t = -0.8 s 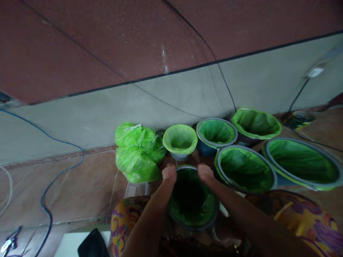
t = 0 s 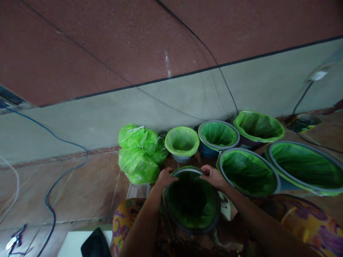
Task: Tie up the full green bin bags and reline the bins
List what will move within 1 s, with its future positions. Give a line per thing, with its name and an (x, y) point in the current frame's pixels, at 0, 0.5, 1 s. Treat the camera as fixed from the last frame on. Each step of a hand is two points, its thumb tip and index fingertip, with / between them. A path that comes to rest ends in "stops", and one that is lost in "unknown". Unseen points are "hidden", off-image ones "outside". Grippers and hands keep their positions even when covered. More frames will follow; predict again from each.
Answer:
grey bin rim ring: (192, 200) (194, 191) (192, 198)
left hand: (177, 179)/(174, 172) (176, 169)/(176, 167) (174, 173)/(175, 171)
right hand: (201, 176)/(200, 171) (201, 167)/(200, 167) (200, 171)/(199, 171)

